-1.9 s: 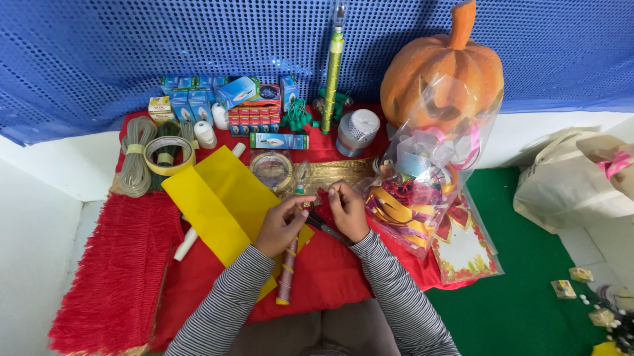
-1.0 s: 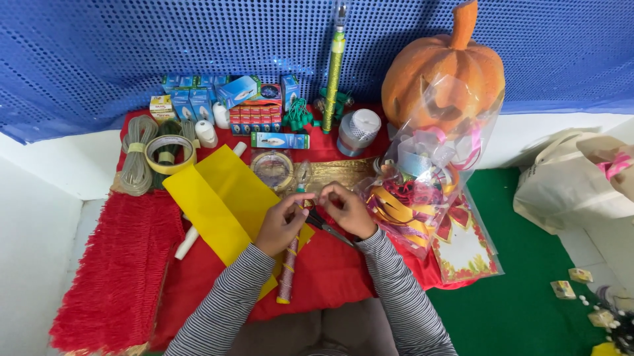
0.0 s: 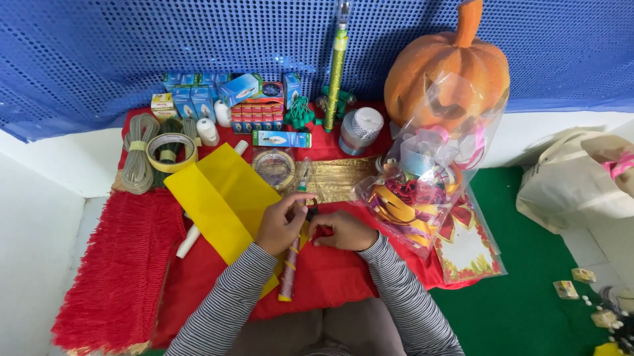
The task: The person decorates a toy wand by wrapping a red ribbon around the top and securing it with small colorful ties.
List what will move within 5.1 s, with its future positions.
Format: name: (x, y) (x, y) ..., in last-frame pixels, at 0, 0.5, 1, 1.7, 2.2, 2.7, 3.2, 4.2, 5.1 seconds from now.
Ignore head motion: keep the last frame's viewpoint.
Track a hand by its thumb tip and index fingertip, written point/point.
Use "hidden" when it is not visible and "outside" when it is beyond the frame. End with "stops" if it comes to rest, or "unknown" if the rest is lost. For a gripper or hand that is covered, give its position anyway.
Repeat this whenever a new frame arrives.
small red fringe ribbon piece: (323, 231) (322, 230) (325, 220) (327, 216) (329, 214) (331, 213) (329, 213) (333, 215) (408, 247)
left hand: (303, 209)/(313, 197) (298, 205)/(309, 201) (315, 234)/(304, 228) (312, 217)/(312, 213) (311, 218)/(309, 216) (309, 214)/(310, 212) (308, 212)/(310, 210) (306, 209)/(308, 214) (303, 206)/(301, 206)
right hand: (312, 246)/(308, 235) (310, 237)/(307, 232) (315, 222)/(311, 218) (316, 220)/(315, 214) (313, 221)/(316, 216) (317, 214)/(318, 207) (311, 213)/(311, 202) (318, 212)/(319, 209) (428, 235)/(427, 228)

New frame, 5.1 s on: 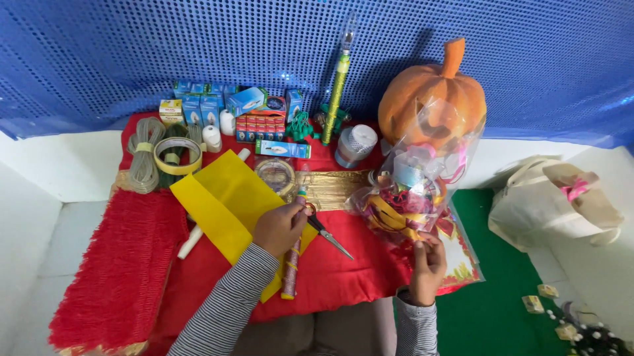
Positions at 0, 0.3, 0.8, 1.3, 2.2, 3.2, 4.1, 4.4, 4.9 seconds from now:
small red fringe ribbon piece: (402, 253) hidden hidden hidden hidden (405, 266) (339, 247) (340, 238) (339, 241)
clear plastic bag of colorful ribbons: (409, 186) (409, 186) (416, 193) (502, 214) (406, 186) (393, 203) stops
left hand: (306, 211)/(304, 212) (310, 212)/(305, 216) (313, 216)/(311, 215) (315, 221)/(313, 219) (310, 222)/(310, 220) (347, 275)/(354, 251) (331, 239)/(328, 237) (322, 228)/(321, 226) (322, 228)/(324, 226)
right hand: (420, 242)/(420, 235) (451, 244)/(459, 237) (416, 230)/(418, 235) (443, 245)/(444, 263) (369, 228)/(370, 226) (429, 253)/(411, 262) (347, 252)/(346, 236) (352, 246)/(350, 242) (363, 245)/(358, 243)

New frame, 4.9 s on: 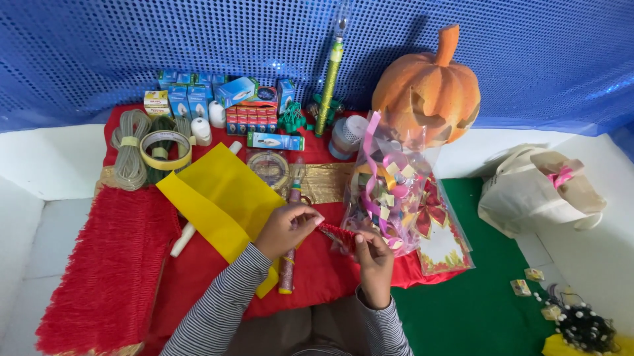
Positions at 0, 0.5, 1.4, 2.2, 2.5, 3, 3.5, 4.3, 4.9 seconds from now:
pink wand with yellow spiral and bulb tip: (289, 247) (289, 247) (289, 247) (289, 247) (289, 247) (289, 247) (289, 234) (297, 230) (305, 227)
small red fringe ribbon piece: (337, 232) (343, 247) (340, 243) (342, 249) (341, 250) (343, 250) (350, 249) (348, 251) (340, 256)
left hand: (320, 220)/(322, 219) (329, 243)/(332, 239) (327, 238)/(328, 236) (329, 244)/(333, 241) (327, 241)/(331, 240) (327, 244)/(334, 241) (307, 213)/(291, 206) (310, 218)/(301, 209) (307, 212)/(314, 218)
right hand: (361, 236)/(355, 234) (362, 239)/(354, 238) (364, 238)/(356, 236) (334, 243)/(334, 245) (337, 244)/(334, 242) (334, 244)/(334, 244) (343, 240)/(342, 240) (339, 242)/(337, 240) (330, 248)/(327, 248)

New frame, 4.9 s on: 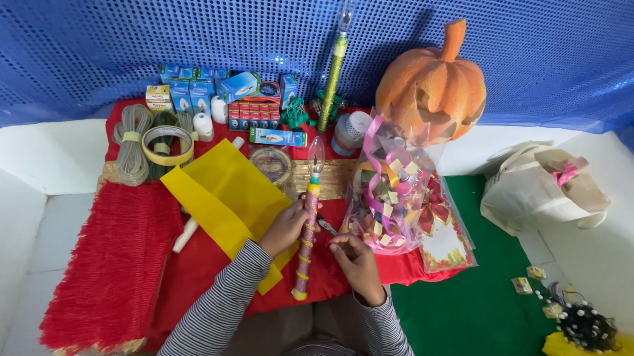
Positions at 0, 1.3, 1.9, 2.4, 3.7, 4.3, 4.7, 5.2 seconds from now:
pink wand with yellow spiral and bulb tip: (309, 225) (320, 256) (322, 264) (322, 265) (308, 233) stops
small red fringe ribbon piece: (343, 253) (341, 255) (336, 243) (336, 242) (339, 248) (341, 242) (341, 239) (333, 237)
left hand: (310, 209)/(317, 215) (332, 244)/(328, 237) (336, 261)/(328, 249) (336, 257)/(332, 245) (308, 202)/(320, 200) (308, 204)/(314, 201) stops
right hand: (332, 245)/(330, 245) (345, 237)/(341, 236) (345, 229)/(345, 225) (348, 226)/(349, 225) (336, 229)/(328, 224) (334, 226)/(352, 196) (341, 224)/(352, 233) (327, 230)/(340, 237)

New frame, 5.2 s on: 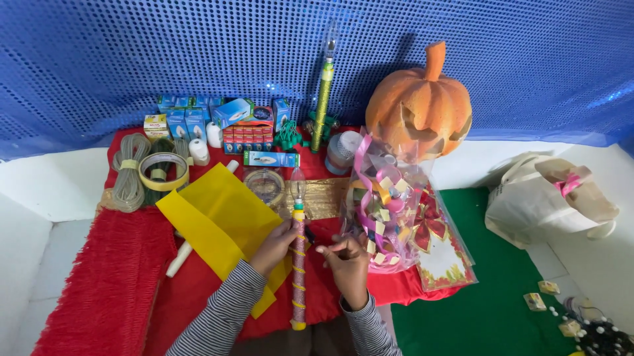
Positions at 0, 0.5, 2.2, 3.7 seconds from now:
small red fringe ribbon piece: (325, 256) (321, 237) (315, 249) (315, 249)
clear plastic bag of colorful ribbons: (386, 207) (386, 207) (378, 213) (409, 212)
right hand: (320, 249)/(333, 255) (328, 234)/(325, 222) (377, 135)/(380, 122) (496, 159)/(472, 174)

